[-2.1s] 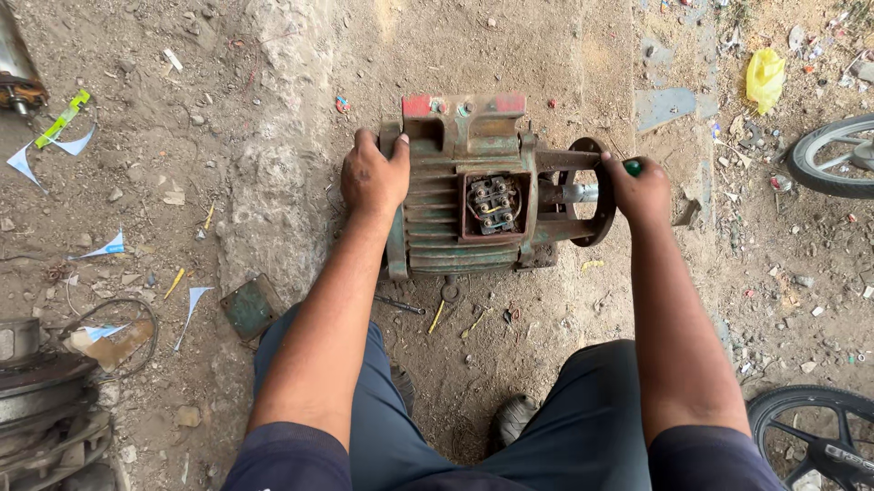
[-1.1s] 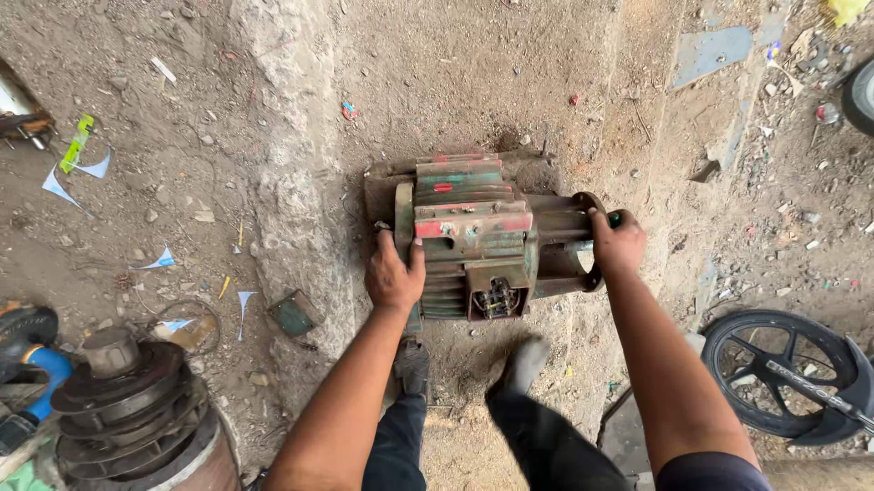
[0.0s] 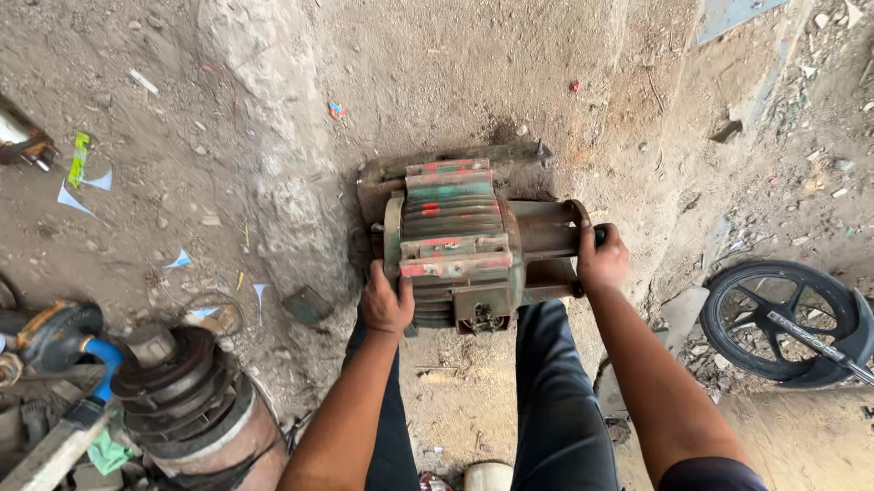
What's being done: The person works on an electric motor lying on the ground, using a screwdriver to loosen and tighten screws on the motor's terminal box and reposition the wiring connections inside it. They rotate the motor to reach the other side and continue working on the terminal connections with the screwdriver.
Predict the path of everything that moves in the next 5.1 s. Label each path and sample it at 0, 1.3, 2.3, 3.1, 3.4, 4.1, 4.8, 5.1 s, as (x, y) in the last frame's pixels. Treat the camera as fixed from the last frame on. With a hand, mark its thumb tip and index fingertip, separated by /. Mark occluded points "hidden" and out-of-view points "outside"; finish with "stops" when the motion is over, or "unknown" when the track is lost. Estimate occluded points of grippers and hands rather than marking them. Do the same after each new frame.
green electric motor: (467, 248) (476, 260) (472, 316) (467, 300) (478, 269) (481, 270) (479, 291) (481, 309)
green and yellow screwdriver: (599, 235) (590, 224) (598, 289) (610, 304) (617, 264) (615, 260) (576, 371) (529, 391)
left hand: (408, 268)/(382, 249) (407, 216)/(387, 222) (408, 304)/(411, 314) (374, 306)/(388, 307) (396, 265)/(396, 289) (408, 273)/(392, 268) (414, 276)/(395, 271) (418, 284)/(397, 274)
right hand: (583, 209)/(598, 219) (553, 226)/(573, 235) (560, 281)/(575, 287) (578, 293)/(591, 290) (579, 247)/(590, 248) (579, 245)/(601, 242) (571, 370)/(577, 363) (528, 394)/(529, 381)

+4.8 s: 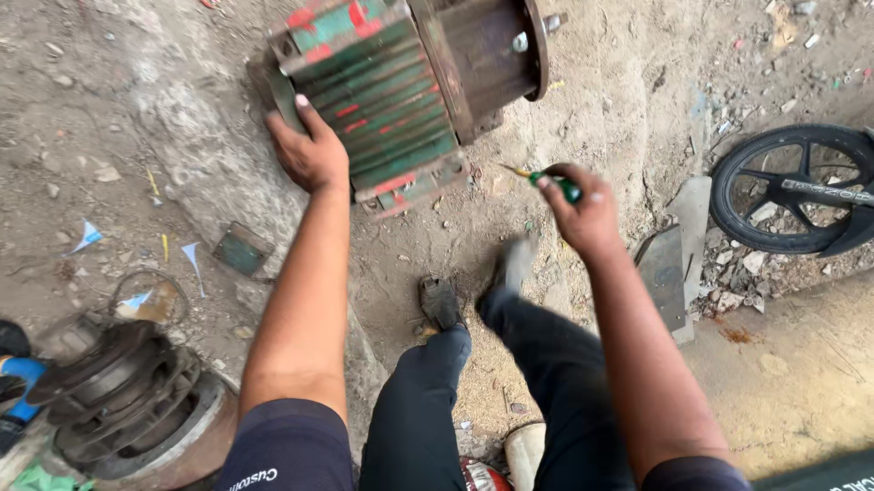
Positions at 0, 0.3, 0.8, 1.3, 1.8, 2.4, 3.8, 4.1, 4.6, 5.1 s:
green electric motor: (389, 93) (398, 113) (418, 157) (430, 206) (430, 206) (429, 221) (434, 228) (435, 226) (431, 221) (428, 216)
green and yellow screwdriver: (549, 183) (508, 245) (482, 239) (483, 225) (477, 214) (474, 202) (469, 188) (458, 195) (464, 188) (452, 197)
left hand: (296, 81)/(280, 96) (298, 82)/(279, 93) (315, 108)/(305, 119) (400, 199)/(392, 192) (437, 179)/(440, 171) (439, 174)/(442, 171) (436, 175)/(444, 177) stops
right hand: (542, 181)/(549, 175) (508, 248)/(505, 234) (478, 239)/(474, 216) (477, 223)/(476, 209) (474, 218)/(475, 201) (473, 207)/(470, 192) (465, 196)/(474, 183) (461, 198)/(468, 186) stops

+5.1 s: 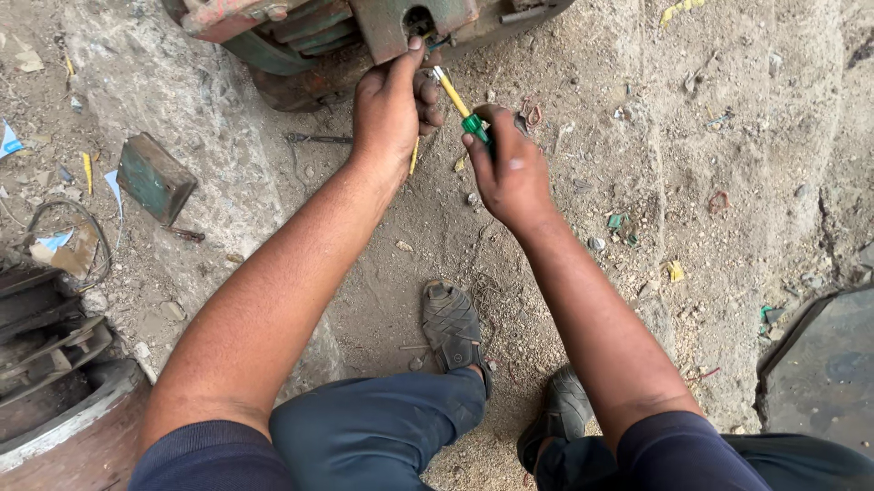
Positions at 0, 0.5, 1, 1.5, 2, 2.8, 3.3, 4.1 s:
green electric motor: (332, 29) (332, 3) (328, 10) (334, 37) (342, 39) (335, 34) (339, 33) (330, 33)
green and yellow screwdriver: (467, 117) (494, 97) (577, 86) (513, 125) (487, 54) (498, 56) (505, 85) (486, 99)
right hand: (485, 124)/(498, 103) (519, 114)/(525, 87) (563, 110)/(561, 83) (509, 146)/(512, 118) (478, 47)/(478, 9) (494, 59)/(495, 29) (509, 93)/(511, 73) (475, 126)/(487, 94)

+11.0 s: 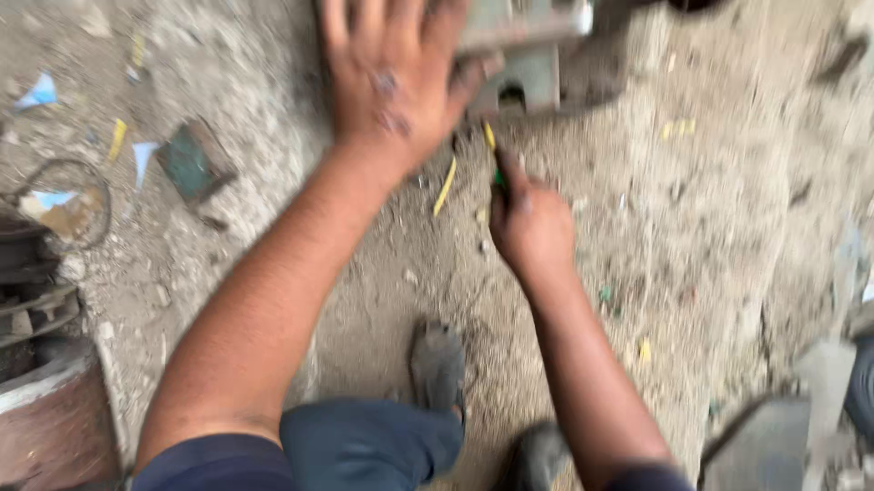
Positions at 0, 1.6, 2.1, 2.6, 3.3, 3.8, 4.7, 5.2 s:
green electric motor: hidden (499, 35) outside (499, 32) outside outside outside outside
green and yellow screwdriver: (496, 161) (510, 252) (510, 252) (510, 252) (508, 257) (535, 191) (534, 179) (548, 168)

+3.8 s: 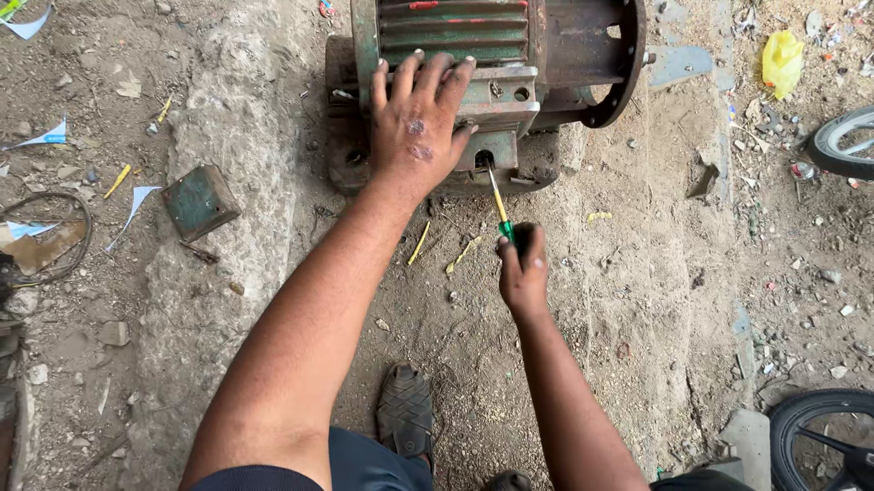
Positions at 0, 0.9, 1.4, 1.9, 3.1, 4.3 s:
green electric motor: (478, 61) (472, 58) (473, 63) (477, 70) (475, 30) (472, 52)
green and yellow screwdriver: (504, 221) (505, 205) (515, 198) (508, 210) (639, 29) (661, 3)
left hand: (468, 134)/(465, 59) (470, 127)/(477, 61) (468, 130)/(479, 64) (468, 131)/(477, 68) (467, 115)/(468, 69) (374, 71)/(356, 96)
right hand: (505, 238)/(514, 232) (504, 217)/(516, 190) (515, 212)/(524, 185) (511, 222)/(521, 200) (606, 58)/(622, 53) (601, 51)/(614, 62)

